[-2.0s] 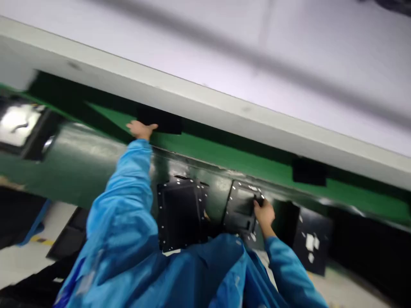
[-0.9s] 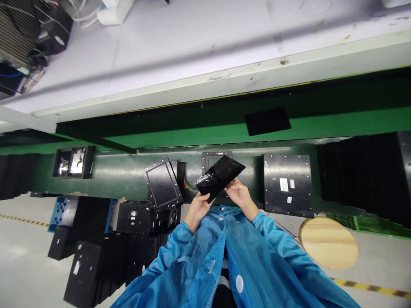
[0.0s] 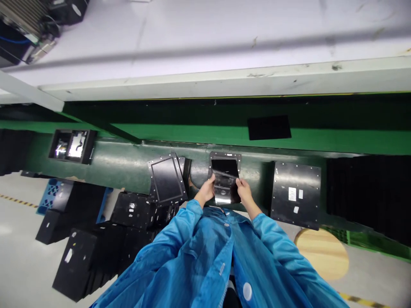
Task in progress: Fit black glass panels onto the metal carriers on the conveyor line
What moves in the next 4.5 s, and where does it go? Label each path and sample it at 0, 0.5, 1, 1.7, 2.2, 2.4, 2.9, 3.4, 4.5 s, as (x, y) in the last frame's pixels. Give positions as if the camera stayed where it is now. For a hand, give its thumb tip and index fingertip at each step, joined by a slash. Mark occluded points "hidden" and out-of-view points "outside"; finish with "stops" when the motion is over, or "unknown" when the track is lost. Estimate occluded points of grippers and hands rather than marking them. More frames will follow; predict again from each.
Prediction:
left hand: (215, 172)/(220, 178) (216, 179)/(212, 174) (215, 184)/(207, 180) (211, 193)/(207, 191) (210, 192)/(206, 193) (209, 197)/(206, 195) (217, 164)/(212, 153) (216, 166)/(214, 161) (180, 196)/(181, 193)
right hand: (236, 178)/(235, 184) (236, 177)/(235, 179) (234, 177)/(240, 176) (233, 196)/(239, 195) (232, 194)/(237, 196) (232, 196)/(237, 196) (236, 160)/(237, 155) (236, 166)/(238, 163) (228, 187)/(228, 184)

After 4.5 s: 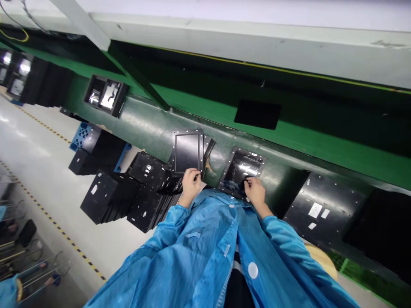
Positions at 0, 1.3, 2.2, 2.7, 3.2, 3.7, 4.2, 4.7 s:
black metal carrier lid: (188, 153) (228, 168) (242, 178) (243, 178) (327, 213) stops
black metal carrier base: hidden hidden hidden hidden hidden hidden (262, 164) (245, 156)
black metal carrier lid: hidden (189, 156) (189, 156) (189, 156) (189, 156) (202, 157) (247, 162) (231, 154)
left hand: (198, 175)/(200, 172) (221, 153)/(224, 160) (230, 172)/(230, 170) unknown
right hand: (246, 181)/(246, 179) (242, 172)/(231, 180) (256, 179)/(258, 181) (260, 177)/(259, 182) (348, 214)/(353, 218) (209, 158)/(211, 159) (235, 166)/(237, 174) (229, 156)/(236, 157)

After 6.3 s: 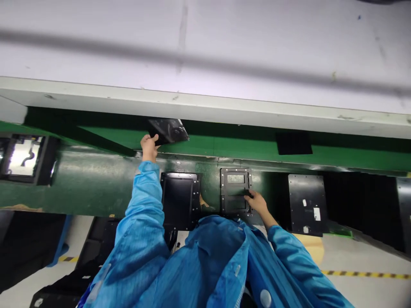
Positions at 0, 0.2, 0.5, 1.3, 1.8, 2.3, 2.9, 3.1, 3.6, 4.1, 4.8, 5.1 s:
black glass panel: (169, 131) (190, 144) (237, 174) (249, 200) (242, 193) (234, 192) (232, 190) (233, 190) (233, 190) (233, 189) (232, 191) (234, 193)
black metal carrier base: (236, 191) (238, 195) (267, 209) stops
right hand: (246, 197)/(248, 193) (243, 195)/(242, 192) (260, 194)/(246, 195) (279, 207)/(266, 206) (259, 209)/(255, 207) (248, 206)/(245, 207) (246, 209)/(248, 200) (248, 207)/(247, 199) (248, 206)/(245, 198) (245, 211)/(249, 207) (244, 212)/(249, 212) (245, 195)/(248, 190)

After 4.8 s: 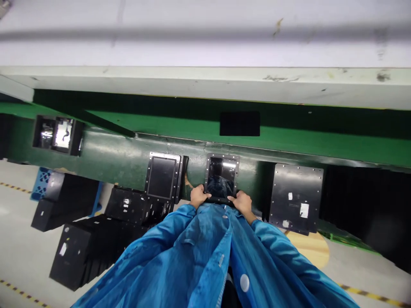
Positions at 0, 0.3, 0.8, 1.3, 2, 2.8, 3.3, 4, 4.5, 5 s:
black metal carrier lid: (162, 176) (162, 176) (162, 176) (162, 176) (174, 187) (219, 185) (231, 187) (302, 200) stops
black metal carrier lid: hidden hidden hidden hidden (162, 192) (162, 192) (162, 192) (162, 192) (178, 187) (210, 187)
left hand: (210, 197)/(204, 195) (211, 175)/(206, 170) (213, 165)/(210, 161) (212, 162)/(210, 158) (182, 195)/(177, 182) (206, 179)/(205, 177) (217, 187)/(217, 189) (187, 178)/(184, 170) (181, 177)/(171, 170) (205, 184)/(208, 182)
right hand: (230, 199)/(235, 200) (232, 182)/(238, 178) (232, 165)/(236, 163) (232, 161)/(236, 160) (202, 192)/(202, 191) (236, 185)/(235, 185) (252, 183)/(251, 189) (293, 189)/(292, 186) (187, 175)/(189, 176) (203, 184)/(208, 181)

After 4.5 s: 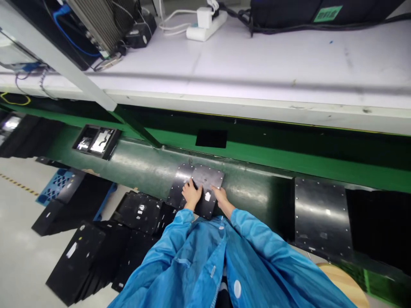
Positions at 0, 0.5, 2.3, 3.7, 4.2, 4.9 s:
black glass panel: (211, 138) (211, 138) (190, 130) (247, 205) (239, 192) (235, 192)
black metal carrier lid: (205, 190) (234, 194) (180, 184) stops
left hand: (200, 186)/(190, 180) (225, 193)/(226, 194) (190, 140)/(180, 137) (223, 185)/(225, 186) (235, 198)/(232, 196) (225, 200)/(222, 202)
right hand: (208, 184)/(208, 186) (225, 192)/(228, 191) (246, 186)/(252, 184) unknown

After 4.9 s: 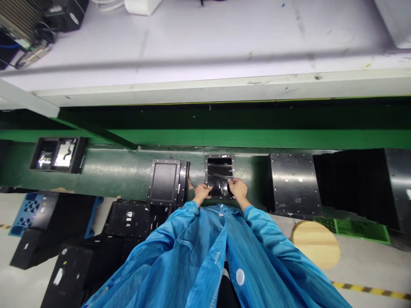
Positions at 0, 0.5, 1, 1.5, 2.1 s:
black glass panel: (220, 177) (220, 176) (220, 176) (220, 176) (220, 186)
left hand: (212, 187)/(209, 189) (211, 192)/(205, 192) (212, 196)/(205, 196) (212, 195)/(206, 196) (208, 188)/(204, 183)
right hand: (229, 180)/(231, 182) (230, 191)/(237, 185) (231, 196)/(236, 196) (231, 194)/(236, 196) (233, 176)/(238, 171)

